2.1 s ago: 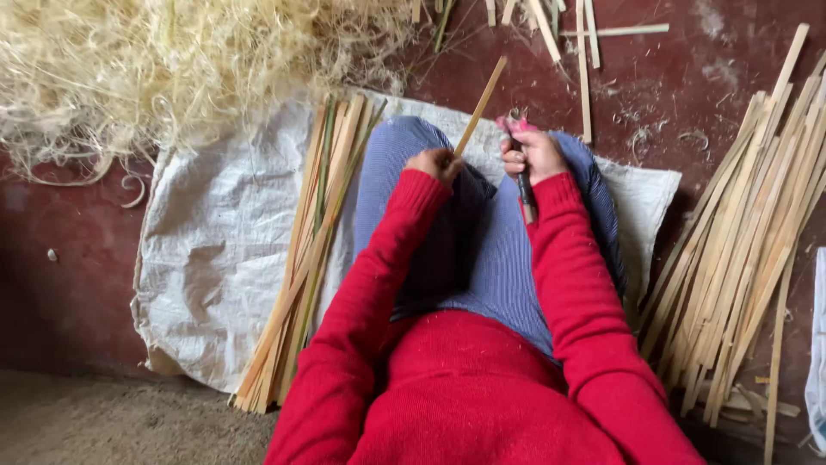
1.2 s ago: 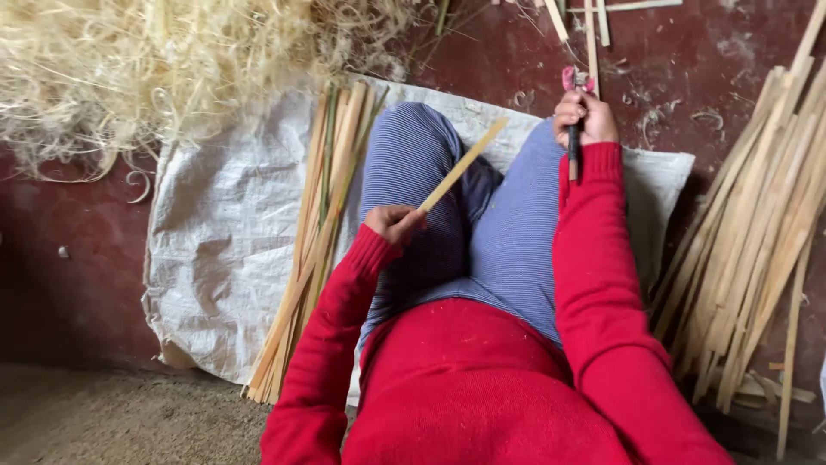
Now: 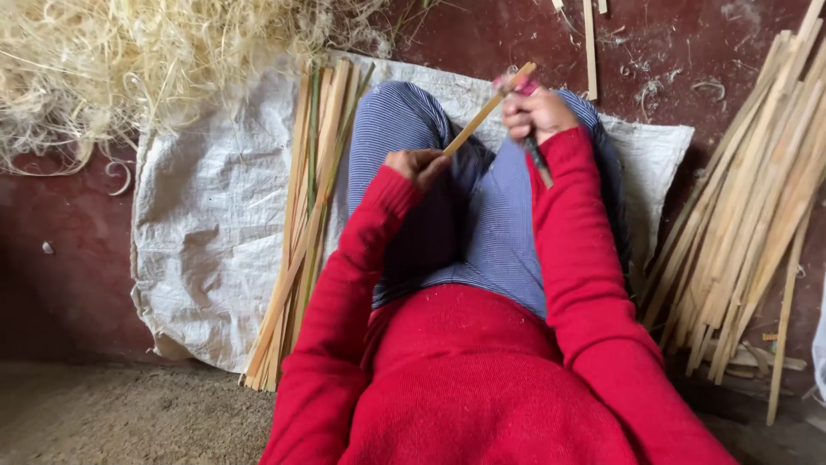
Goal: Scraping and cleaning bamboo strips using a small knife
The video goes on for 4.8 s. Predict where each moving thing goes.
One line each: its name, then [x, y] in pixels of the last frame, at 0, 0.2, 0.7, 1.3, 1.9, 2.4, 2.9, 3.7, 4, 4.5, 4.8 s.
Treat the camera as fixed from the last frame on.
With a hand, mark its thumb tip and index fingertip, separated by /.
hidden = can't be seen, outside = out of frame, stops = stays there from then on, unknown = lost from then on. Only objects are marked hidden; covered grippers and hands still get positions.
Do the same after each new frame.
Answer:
small dark-handled knife: [528, 139] [563, 115] [536, 137] [535, 133] [536, 129] [528, 137] [548, 120] [529, 139] [553, 123] [533, 142] [530, 143]
thin flat bamboo strip: [458, 141] [399, 164] [489, 101] [454, 156] [464, 120] [480, 107] [468, 133] [464, 143] [407, 164] [477, 105] [474, 101]
left hand: [446, 162]/[448, 159] [388, 184]/[395, 188] [489, 111]/[487, 114] [444, 177]/[447, 179] [461, 142]/[456, 145] [473, 125]/[474, 132] [457, 150]/[461, 162] [455, 162]/[454, 161] [401, 184]/[404, 194] [471, 109]/[462, 135] [466, 113]/[461, 134]
right hand: [505, 99]/[504, 83] [553, 66]/[547, 54] [515, 91]/[512, 82] [515, 89]/[516, 81] [525, 78]/[528, 83] [505, 93]/[509, 84] [538, 67]/[535, 63] [505, 95]/[499, 83] [546, 69]/[543, 65] [515, 91]/[504, 87] [511, 93]/[497, 89]

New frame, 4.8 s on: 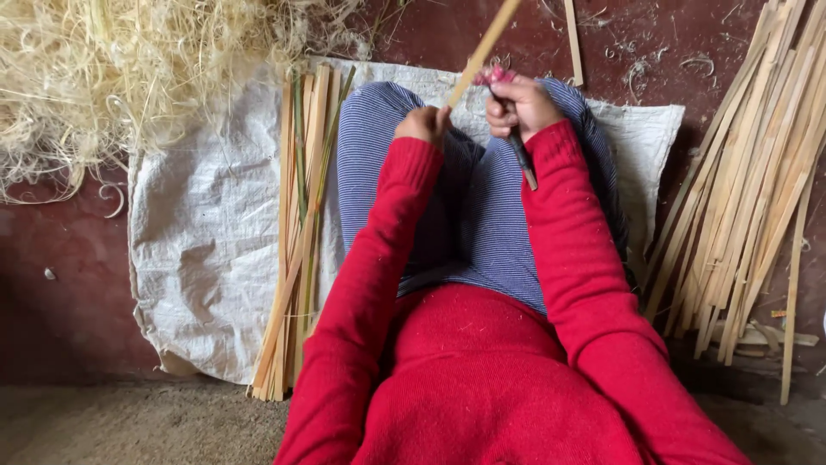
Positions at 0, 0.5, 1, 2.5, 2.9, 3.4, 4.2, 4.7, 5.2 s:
small dark-handled knife: [514, 136] [518, 123] [520, 122] [517, 126] [517, 118] [503, 136] [502, 133] [512, 127] [540, 108]
thin flat bamboo strip: [456, 96] [430, 152] [433, 151] [407, 179] [363, 142] [448, 109] [425, 142] [396, 186] [217, 259]
left hand: [449, 108]/[446, 130] [407, 184]/[403, 193] [416, 174]/[412, 178] [374, 226]/[377, 233] [350, 182]/[354, 196] [440, 121]/[434, 134] [400, 173]/[398, 177] [376, 212]/[375, 216] [219, 268]/[233, 264]
right hand: [490, 86]/[476, 83] [506, 67]/[495, 61] [508, 69]/[497, 62] [495, 75]/[495, 78] [503, 64]/[503, 72] [475, 101]/[477, 93] [476, 96]/[472, 83] [486, 88]/[493, 87] [531, 58]/[523, 57]

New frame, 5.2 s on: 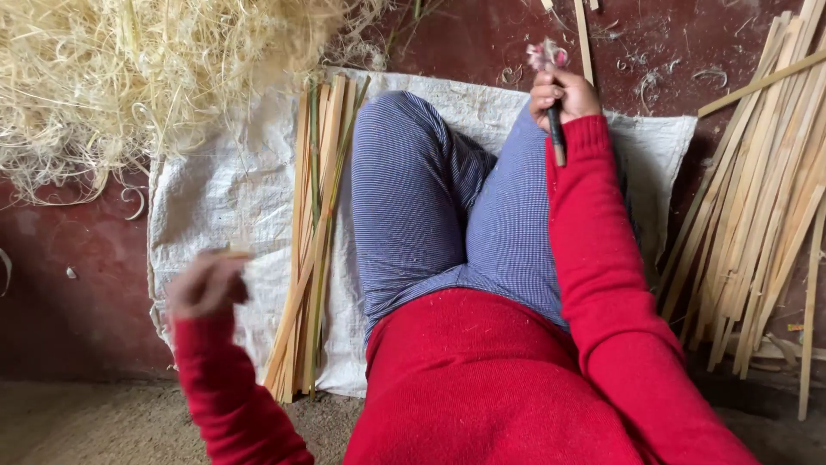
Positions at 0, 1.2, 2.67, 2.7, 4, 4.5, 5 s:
small dark-handled knife: [554, 114] [525, 134] [536, 141] [537, 142] [538, 136] stops
thin flat bamboo strip: [235, 256] [469, 117] [482, 127] [484, 128] [503, 111] [406, 35] [398, 74]
left hand: [236, 265]/[250, 261] [463, 139]/[458, 138] [478, 113]/[498, 67] [484, 112]/[505, 73] [503, 85]/[512, 80] [406, 51]/[403, 56] [401, 92]/[388, 82]
right hand: [545, 64]/[537, 63] [504, 80]/[513, 89] [523, 70]/[526, 104] [526, 70]/[534, 113] [553, 74]/[523, 119] [547, 73]/[533, 127] [541, 71]/[528, 123]

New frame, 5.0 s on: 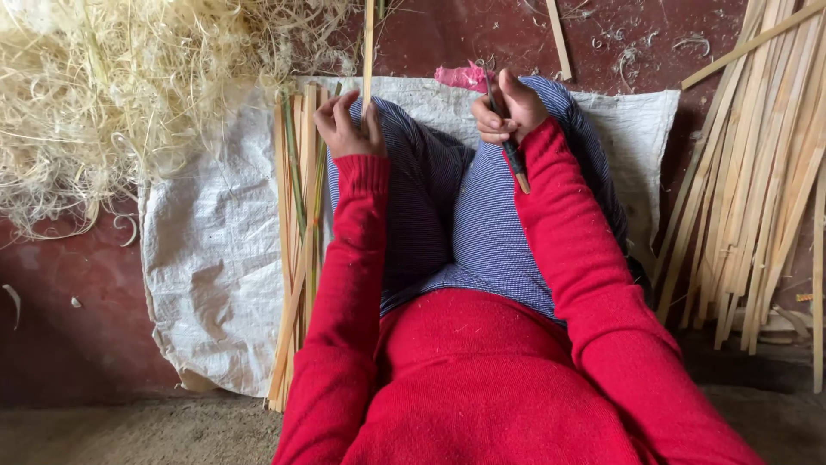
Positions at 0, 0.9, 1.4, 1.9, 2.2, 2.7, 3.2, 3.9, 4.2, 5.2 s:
small dark-handled knife: [503, 133] [497, 140] [474, 148] [473, 151] [474, 154] [479, 153] [482, 153] [493, 144] [483, 152] [483, 141]
thin flat bamboo strip: [366, 85] [412, 105] [430, 107] [433, 110] [441, 108] [444, 107] [445, 109] [432, 101] [439, 101] [439, 105]
left hand: [371, 104]/[357, 94] [400, 141]/[402, 136] [423, 121]/[427, 116] [430, 125]/[439, 120] [441, 127]/[444, 138] [441, 131]/[441, 144] [444, 129]/[443, 137] [435, 110]/[439, 113] [435, 119]/[442, 120] [441, 119]/[435, 138]
right hand: [503, 71]/[498, 123] [479, 83]/[480, 119] [446, 108]/[447, 106] [440, 118]/[436, 107] [440, 127]/[428, 113] [441, 125]/[432, 106] [442, 124]/[429, 120] [459, 100]/[446, 89] [442, 117]/[441, 97] [447, 106]/[450, 105]

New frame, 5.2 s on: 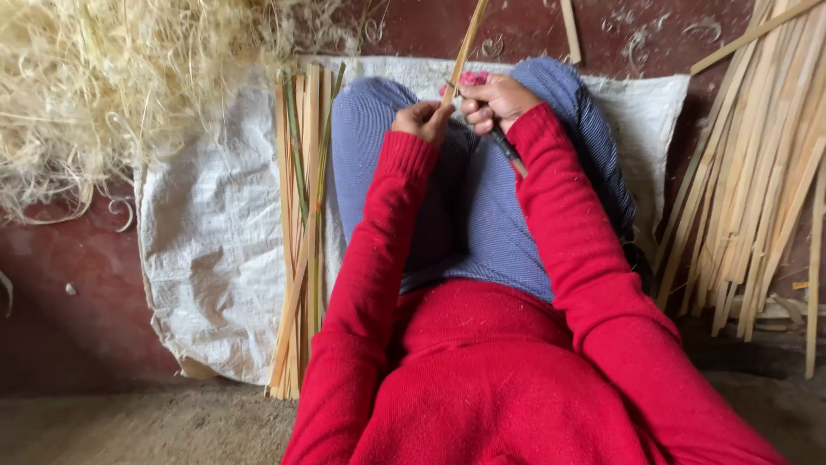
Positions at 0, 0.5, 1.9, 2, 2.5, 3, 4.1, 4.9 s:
small dark-handled knife: [494, 129] [490, 137] [506, 116] [509, 111] [521, 106] [496, 123] [513, 115] [503, 152]
thin flat bamboo strip: [450, 90] [451, 85] [430, 156] [417, 178] [436, 100] [459, 81] [446, 158] [488, 132]
left hand: [452, 105]/[445, 125] [451, 105]/[449, 117] [413, 194]/[420, 197] [400, 213]/[408, 217] [434, 123]/[441, 129] [454, 96]/[450, 105] [412, 211]/[418, 213] [492, 67]/[492, 42]
right hand: [458, 92]/[461, 91] [451, 100]/[440, 92] [482, 81]/[466, 68] [483, 79]/[489, 74] [499, 62]/[481, 49] [467, 90]/[462, 77] [491, 57]/[481, 55] [499, 95]/[462, 108]

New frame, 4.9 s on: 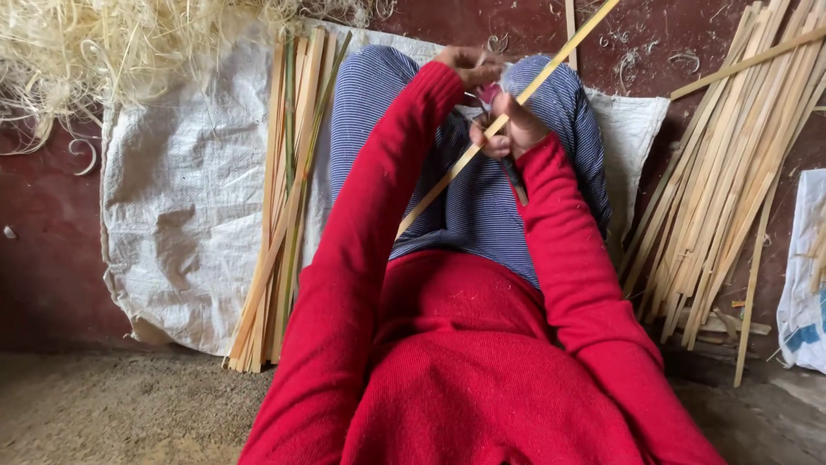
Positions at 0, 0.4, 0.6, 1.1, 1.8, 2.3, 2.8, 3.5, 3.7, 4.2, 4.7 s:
small dark-handled knife: [503, 152] [521, 146] [512, 135] [535, 151] [518, 168] [517, 154] [510, 128] [582, 50] [557, 80] [500, 148] [496, 159]
thin flat bamboo strip: [492, 130] [465, 146] [471, 132] [502, 103] [484, 91] [474, 84] [464, 62] [455, 123] [420, 121] [438, 90] [457, 92]
right hand: [508, 95]/[468, 104] [539, 76]/[498, 108] [526, 71]/[499, 66] [559, 75]/[518, 67] [483, 118]/[482, 114] [477, 106]/[470, 104] [475, 74]/[467, 79] outside unknown

